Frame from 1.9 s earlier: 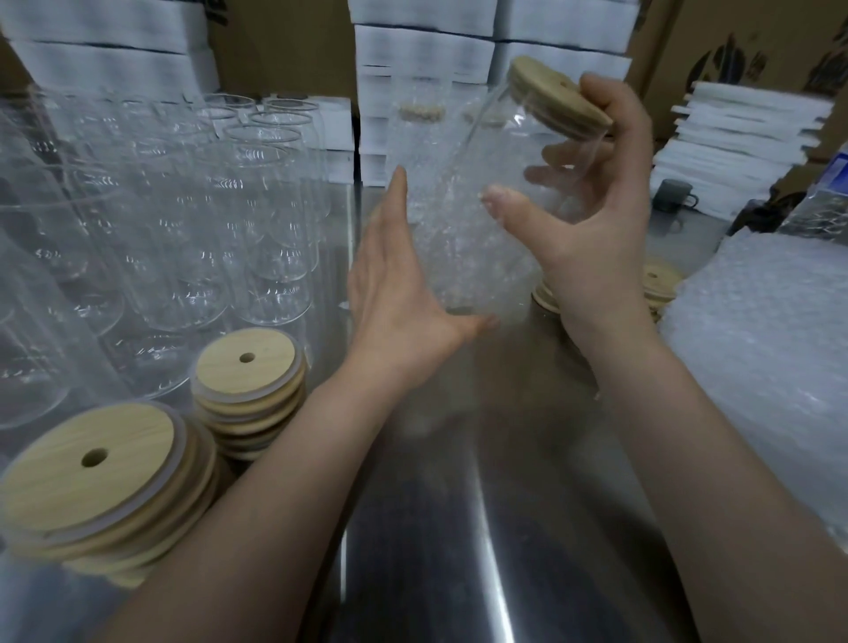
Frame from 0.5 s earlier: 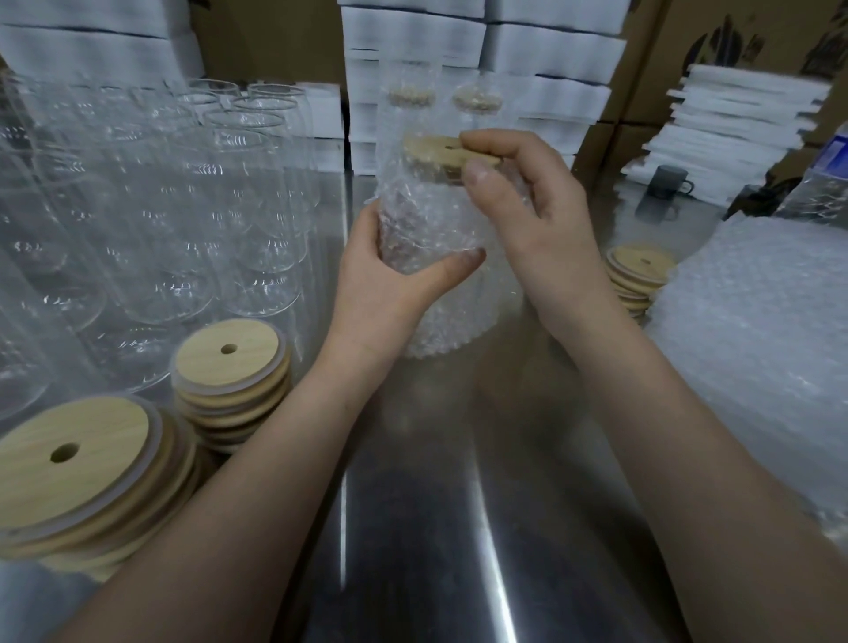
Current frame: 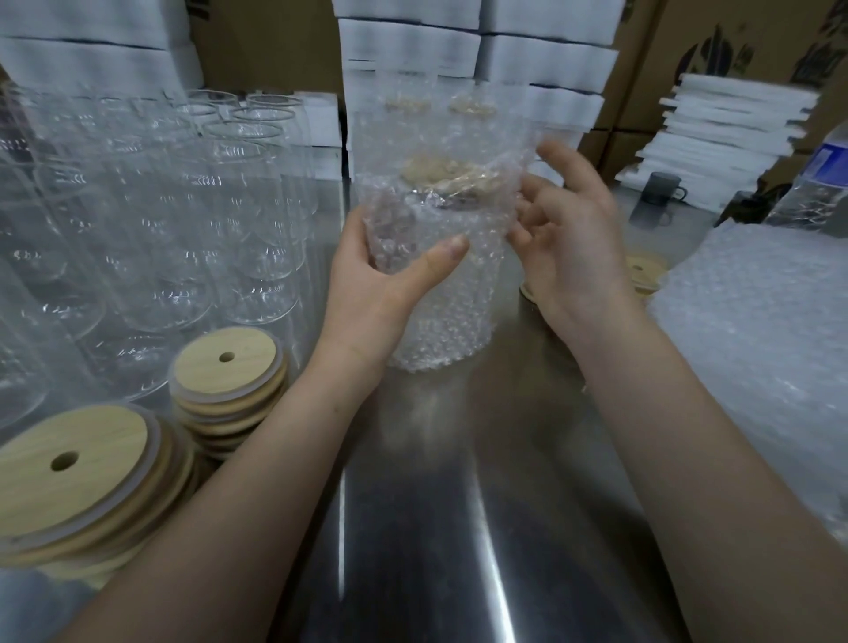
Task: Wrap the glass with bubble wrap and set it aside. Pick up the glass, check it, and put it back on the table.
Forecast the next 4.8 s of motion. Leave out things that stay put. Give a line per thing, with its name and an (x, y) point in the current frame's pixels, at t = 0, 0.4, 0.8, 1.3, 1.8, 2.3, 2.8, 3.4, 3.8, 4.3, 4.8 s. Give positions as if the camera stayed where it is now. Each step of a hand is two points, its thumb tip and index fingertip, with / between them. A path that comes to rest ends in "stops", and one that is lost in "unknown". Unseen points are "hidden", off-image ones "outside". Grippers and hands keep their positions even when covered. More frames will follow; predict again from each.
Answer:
clear glass with wooden lid: (443, 259) (442, 263) (451, 268) (452, 275) (444, 265) (438, 252) (410, 237) (363, 164) (354, 153) (344, 151) (347, 150)
bubble wrap pouch: (440, 232) (437, 232) (451, 236) (451, 255) (443, 265) (438, 252) (410, 238) (362, 169) (353, 156) (342, 154) (345, 153)
left hand: (467, 243)/(416, 198) (411, 181)/(398, 186) (412, 181)/(396, 177) (390, 168)/(382, 202) (373, 218)/(384, 178) (399, 221)/(389, 183) (389, 261)/(369, 198) (395, 300)/(420, 282) (402, 298)/(415, 298) (405, 299)/(400, 311) (405, 295)/(411, 303)
right hand: (518, 203)/(525, 141) (506, 168)/(499, 165) (525, 182)/(517, 145) (515, 153)/(518, 186) (512, 190)/(489, 174) (401, 205)/(433, 171) (362, 192)/(419, 161) (326, 127)/(381, 108) (323, 122)/(375, 93) (318, 132)/(343, 85) (352, 161)/(344, 90)

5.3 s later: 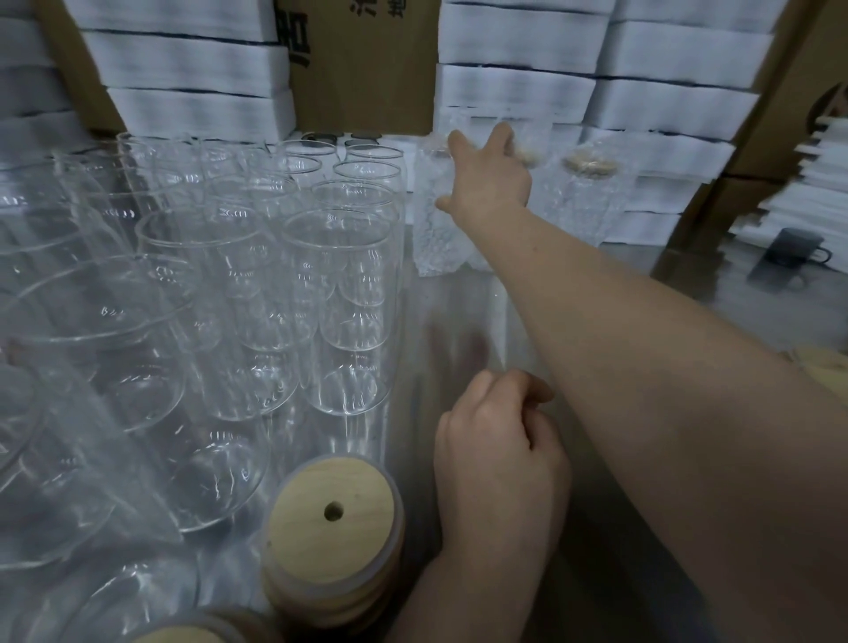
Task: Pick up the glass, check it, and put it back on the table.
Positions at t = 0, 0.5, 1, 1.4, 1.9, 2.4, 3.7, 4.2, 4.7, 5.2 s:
clear drinking glass: (343, 318) (343, 318) (343, 318) (593, 290) (571, 374) (569, 369) (550, 350) (553, 371) (544, 378) (543, 374)
left hand: (528, 415)/(554, 412) (506, 402)/(534, 383) (498, 393)/(506, 417) (461, 384)/(486, 367) (457, 363)/(486, 352) (647, 404)/(545, 314) (513, 298)/(567, 304) (567, 300)/(544, 290) (533, 301)/(555, 306) (461, 313)/(504, 304)
right hand: (446, 204)/(466, 143) (369, 102)/(384, 151) (306, 292)/(355, 163) (680, 209)/(633, 210) (632, 299)/(595, 300) (638, 302)/(590, 293) (626, 295)/(576, 278) (594, 308)/(544, 303) (612, 307)/(554, 303) (633, 306)/(522, 326)

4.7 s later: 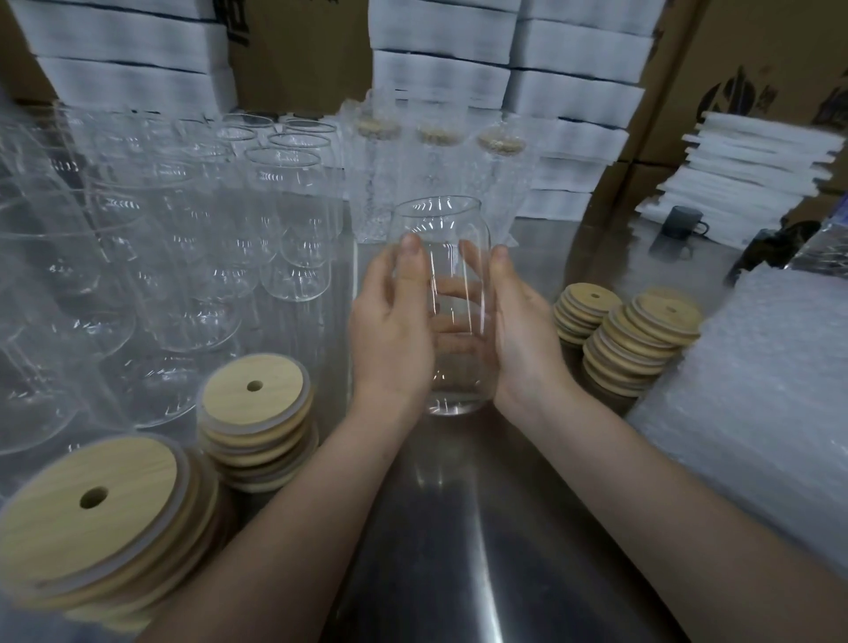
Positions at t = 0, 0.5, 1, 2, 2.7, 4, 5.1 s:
clear drinking glass: (447, 308) (449, 307) (454, 300) (435, 307) (434, 300) (468, 319) (462, 295)
left hand: (413, 228)/(439, 239) (373, 251)/(412, 248) (493, 236)/(429, 235) (367, 258)/(394, 263) (458, 234)/(407, 226) (508, 261)/(483, 247) (517, 335)/(482, 247)
right hand: (490, 245)/(452, 247) (496, 238)/(424, 262) (501, 234)/(448, 238) (489, 239)/(407, 263) (479, 238)/(445, 263) (502, 230)/(473, 220) (519, 242)/(535, 230)

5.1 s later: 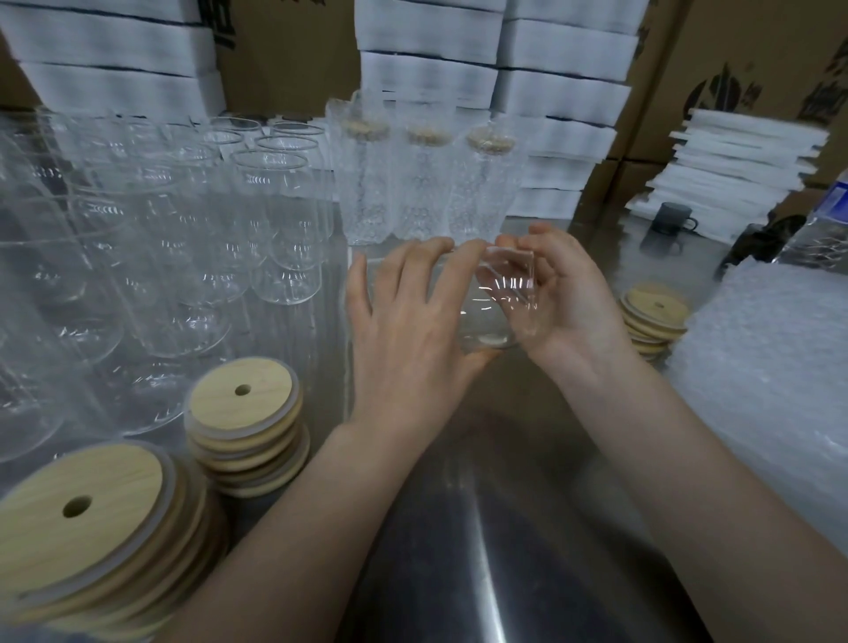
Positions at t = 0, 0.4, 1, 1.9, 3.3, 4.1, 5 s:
clear drinking glass: (450, 294) (436, 273) (428, 271) (418, 255) (404, 270) (388, 274) (432, 284)
left hand: (506, 333)/(468, 246) (506, 306)/(411, 215) (496, 301)/(405, 215) (487, 275)/(388, 208) (436, 230)/(404, 255) (331, 233)/(418, 250) (394, 237)/(468, 255)
right hand: (505, 241)/(521, 228) (508, 227)/(499, 196) (457, 269)/(485, 182) (491, 233)/(487, 200) (492, 234)/(456, 235) (422, 310)/(431, 215) (406, 305)/(466, 238)

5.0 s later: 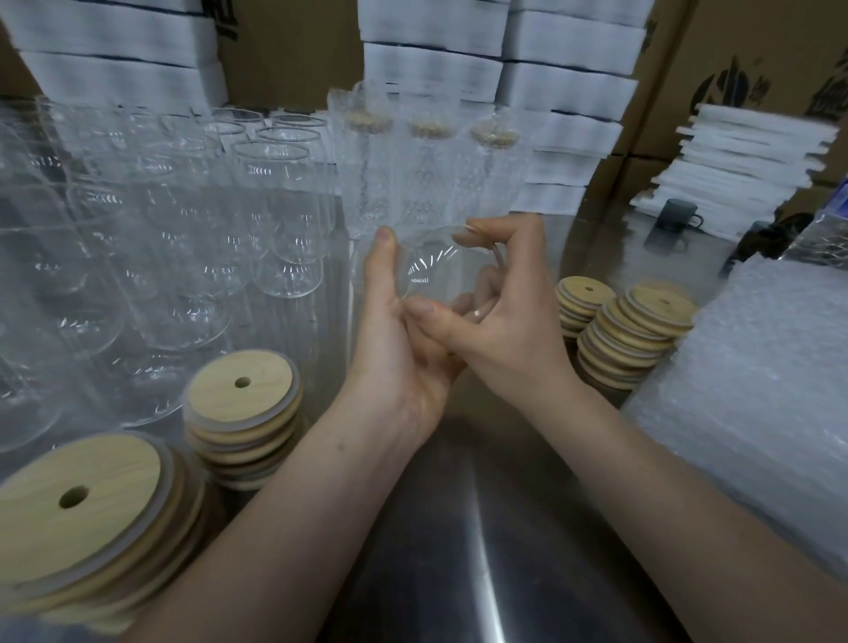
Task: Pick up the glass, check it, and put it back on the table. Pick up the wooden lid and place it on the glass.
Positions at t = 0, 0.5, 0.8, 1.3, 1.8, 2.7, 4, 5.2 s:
clear drinking glass: (431, 276) (419, 279) (420, 277) (402, 272) (414, 261) (380, 260) stops
round wooden lid with hole: (586, 290) (586, 290) (586, 290) (586, 290) (585, 290) (501, 277) (489, 267) (483, 268)
left hand: (392, 227)/(467, 247) (386, 230)/(464, 252) (385, 226)/(444, 248) (422, 230)/(332, 239) (466, 278)/(369, 242) (420, 297)/(324, 235) (482, 298)/(489, 234) (481, 288)/(474, 239)
right hand: (404, 295)/(466, 229) (447, 243)/(464, 235) (489, 230)/(467, 243) (520, 290)/(548, 250) (541, 319)/(562, 274) (531, 253)/(507, 259) (486, 236)/(453, 226) (501, 231)/(452, 227)

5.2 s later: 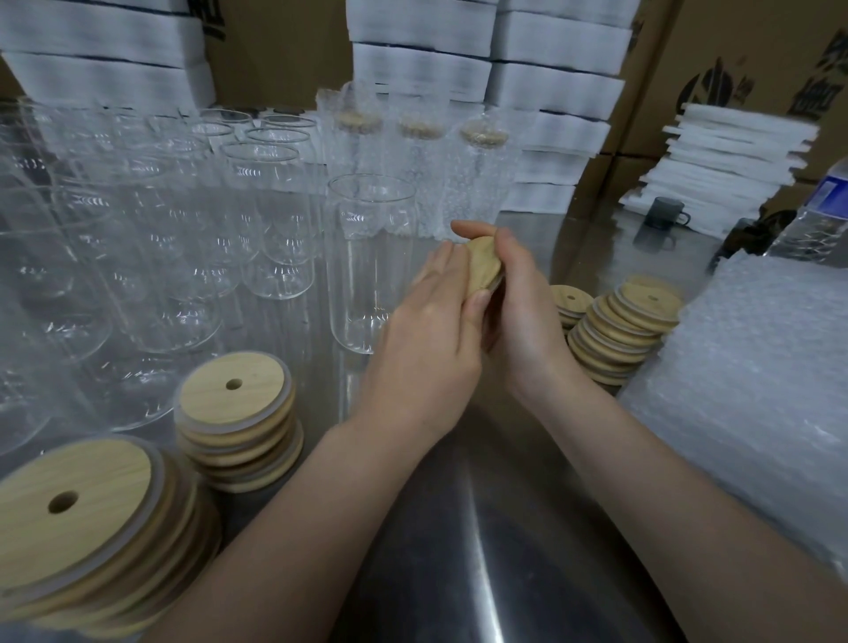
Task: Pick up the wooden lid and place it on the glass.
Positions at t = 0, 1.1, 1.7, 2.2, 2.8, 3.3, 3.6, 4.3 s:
clear drinking glass: (372, 265) (372, 265) (372, 265) (372, 265) (372, 265) (374, 263) (411, 257) (418, 265)
round wooden lid with hole: (477, 269) (459, 267) (429, 275) (466, 272) (478, 256) (494, 251) (519, 219) (488, 220)
left hand: (475, 288)/(468, 240) (444, 264)/(435, 219) (468, 273)/(418, 227) (456, 275)/(456, 223) (373, 223)/(369, 240) (421, 297)/(332, 254) (427, 312)/(363, 233) (425, 316)/(379, 222)
right hand: (494, 232)/(446, 229) (489, 221)/(442, 241) (454, 246)/(414, 243) (485, 238)/(436, 252) (503, 233)/(450, 248) (525, 228)/(477, 212) (532, 204)/(524, 164) (490, 233)/(485, 183)

